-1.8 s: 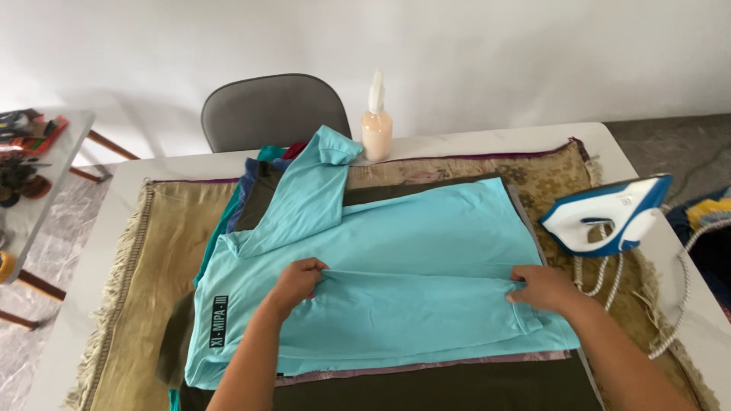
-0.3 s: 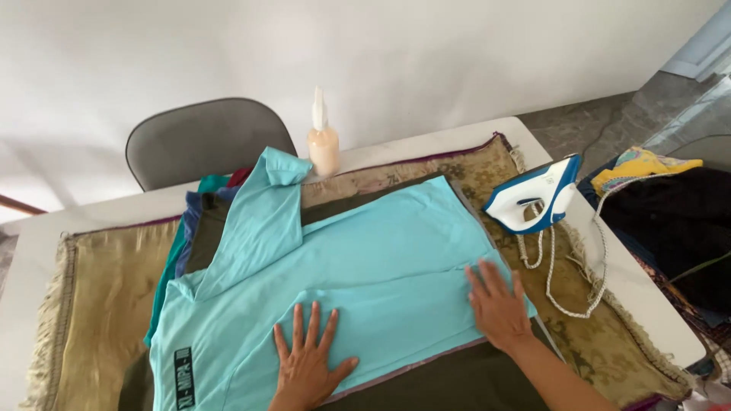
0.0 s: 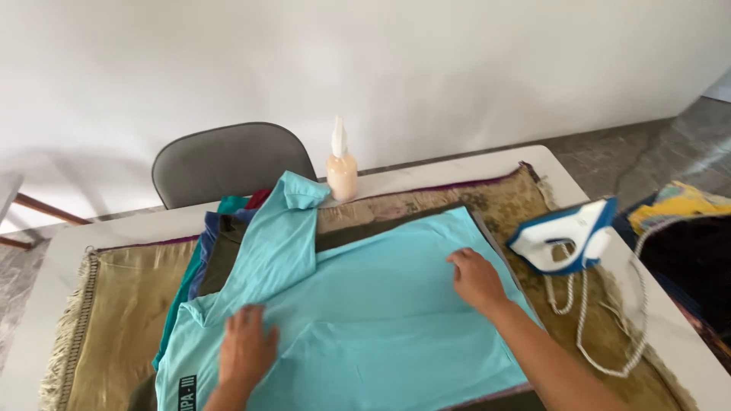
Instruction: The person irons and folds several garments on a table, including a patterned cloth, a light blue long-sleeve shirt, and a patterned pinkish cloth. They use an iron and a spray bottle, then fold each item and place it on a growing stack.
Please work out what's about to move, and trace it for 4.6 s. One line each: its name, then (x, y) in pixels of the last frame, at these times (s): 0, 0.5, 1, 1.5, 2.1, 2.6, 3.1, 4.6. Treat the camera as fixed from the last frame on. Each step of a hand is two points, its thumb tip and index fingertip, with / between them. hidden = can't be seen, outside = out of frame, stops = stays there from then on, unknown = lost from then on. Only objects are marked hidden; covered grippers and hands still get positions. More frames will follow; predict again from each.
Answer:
light blue long-sleeve shirt: (348, 314) (350, 313) (343, 339) (343, 362) (355, 340) (331, 362) (372, 345) (381, 346)
left hand: (276, 330)/(261, 307) (243, 284)/(225, 275) (145, 275)/(155, 273) outside (193, 341)/(158, 338) (177, 353)/(196, 327) (190, 343)/(200, 330) (196, 329)/(200, 332)
right hand: (459, 270)/(450, 261) (438, 232)/(435, 223) (475, 251)/(473, 242) (508, 325)/(503, 318) (237, 308)/(234, 289) (269, 251)/(263, 245) (550, 237)/(546, 231) outside/(322, 410)

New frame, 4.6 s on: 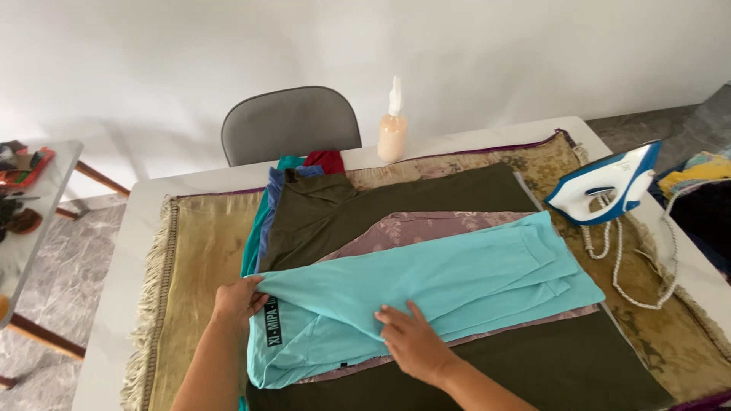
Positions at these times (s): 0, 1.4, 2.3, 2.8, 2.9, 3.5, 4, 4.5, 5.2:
light blue long-sleeve shirt: (423, 291) (402, 286) stops
blue and white iron: (605, 187) (592, 204) (539, 255) (554, 248) (555, 239) (524, 268) (436, 264) (268, 281) (340, 335)
left hand: (257, 277)/(260, 280) (370, 279)/(345, 256) (364, 287)/(341, 263) (364, 288)/(341, 266) (364, 288)/(341, 266) (347, 286)/(324, 264) (277, 296)/(264, 276) (226, 283)/(229, 272) (265, 369)/(258, 364)
right hand: (386, 342)/(383, 333) (502, 238)/(501, 221) (502, 258)/(517, 250) (527, 240)/(545, 230) (527, 226)/(546, 217) (491, 268)/(498, 249) (424, 268)/(426, 243) (286, 291)/(283, 264) (357, 342)/(354, 314)

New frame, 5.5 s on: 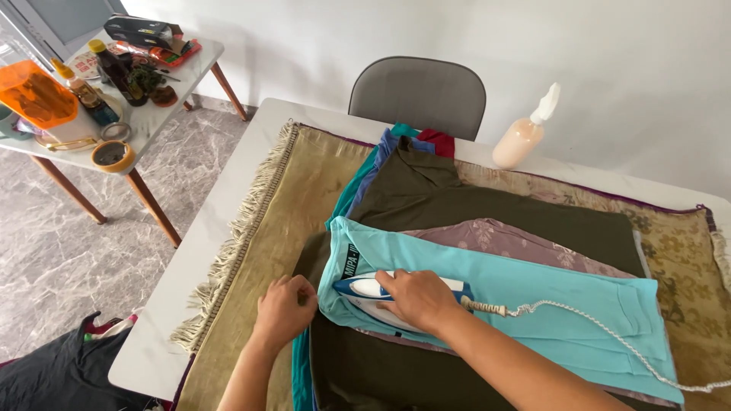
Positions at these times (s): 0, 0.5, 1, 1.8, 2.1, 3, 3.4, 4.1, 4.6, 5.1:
light blue long-sleeve shirt: (491, 303) (491, 303) (491, 303) (491, 303) (491, 303) (491, 303) (491, 303) (511, 305) (494, 294) (489, 292)
blue and white iron: (402, 299) (386, 299) (520, 347) (618, 360) (506, 332) (723, 358) outside stops
left hand: (318, 302)/(313, 297) (327, 312)/(318, 311) (348, 293)/(349, 278) (465, 297)/(461, 266) (438, 266)/(432, 243) (576, 323)/(563, 285) (571, 325)/(560, 287) (596, 363)/(597, 331) (587, 341)/(582, 319) (582, 327)/(577, 325)
right hand: (382, 309)/(388, 284) (365, 305)/(372, 279) (501, 332)/(515, 313) (597, 357)/(605, 332) (487, 351)/(486, 324) (710, 326)/outside (629, 387)/(623, 393) (638, 342)/(664, 387) (626, 327)/(672, 363) (627, 327)/(666, 346)

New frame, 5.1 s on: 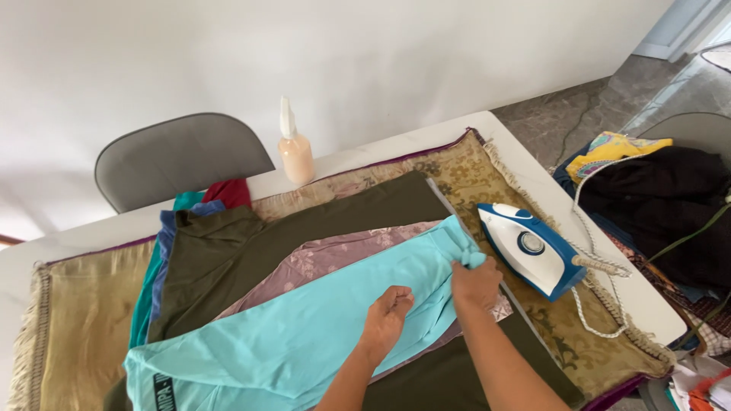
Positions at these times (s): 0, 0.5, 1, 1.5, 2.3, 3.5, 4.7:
light blue long-sleeve shirt: (314, 325) (342, 318) (336, 322) (290, 347) (246, 367) stops
blue and white iron: (530, 248) (530, 248) (530, 248) (530, 248) (530, 248) (525, 247) (190, 365)
left hand: (409, 299)/(411, 294) (445, 240)/(440, 250) (434, 262)/(434, 261) (357, 267)/(362, 261) (152, 397)/(149, 372) (456, 294)/(450, 260) outside
right hand: (452, 264)/(486, 260) (473, 271)/(496, 272) (447, 290)/(440, 282) (409, 258)/(396, 257) (302, 327)/(303, 297) (517, 235)/(534, 222) (208, 351)/(216, 309)

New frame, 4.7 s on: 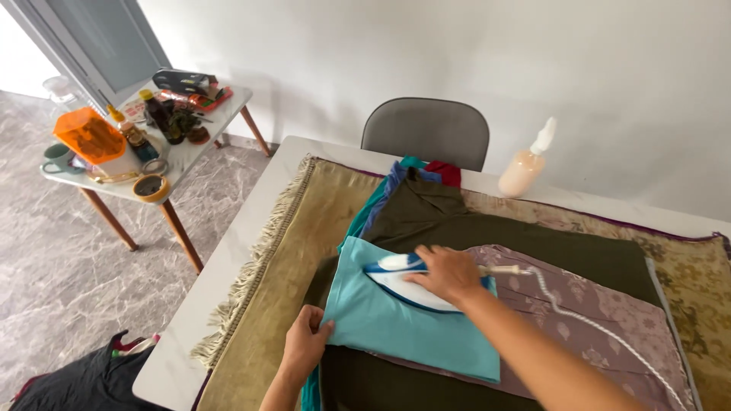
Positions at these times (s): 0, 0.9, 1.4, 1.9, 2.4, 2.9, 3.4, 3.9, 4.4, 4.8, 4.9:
light blue long-sleeve shirt: (411, 314) (411, 314) (411, 314) (411, 314) (411, 314) (415, 323) (427, 317) (460, 318) (462, 327) (453, 326) (453, 326)
blue and white iron: (425, 281) (409, 332) (366, 327) (401, 276) (525, 335) (626, 348) (626, 348) (626, 348) (601, 344) (545, 354) (538, 327)
left hand: (333, 324)/(325, 320) (321, 322)/(321, 314) (270, 310)/(269, 302) (337, 319)/(337, 311) (374, 282)/(370, 262) (377, 284)/(390, 267) (361, 284)/(372, 267) (368, 347)/(385, 318) (369, 353)/(366, 346) (380, 334)/(375, 315) (397, 304)/(396, 279)
right hand: (404, 281)/(420, 255) (397, 337)/(413, 309) (356, 337)/(365, 313) (384, 259)/(402, 244) (503, 316)/(529, 311) (513, 312)/(520, 294) (510, 298)/(513, 293) (560, 368)/(540, 353) (585, 322)/(615, 316) (523, 326)/(552, 321) (514, 294)/(538, 292)

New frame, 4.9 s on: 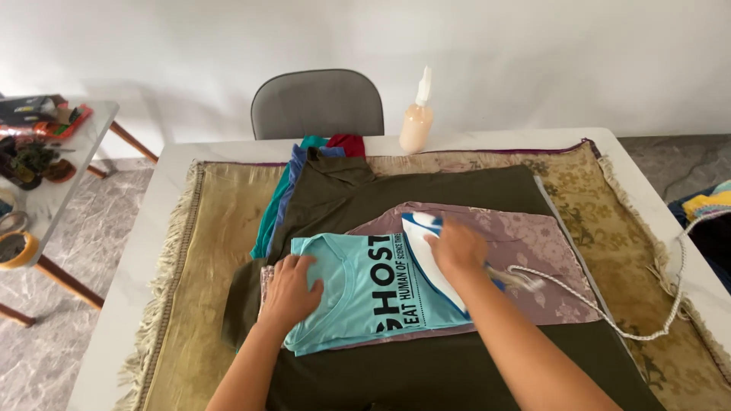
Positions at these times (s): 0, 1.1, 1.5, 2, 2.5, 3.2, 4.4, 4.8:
light blue long-sleeve shirt: (375, 290) (375, 290) (375, 290) (375, 290) (375, 290) (378, 284) outside outside
blue and white iron: (445, 260) (349, 265) (328, 304) (299, 307) (379, 318) (528, 249) (528, 249) hidden
left hand: (321, 282)/(314, 258) (284, 271)/(280, 268) (298, 311)/(287, 302) (244, 312)/(240, 308) (238, 295)/(238, 292) (320, 286)/(301, 272) outside outside
right hand: (426, 237)/(446, 228) (337, 241)/(353, 233) (326, 281)/(343, 270) (296, 283)/(310, 272) (369, 297)/(384, 268) (467, 249)/(485, 227) outside outside

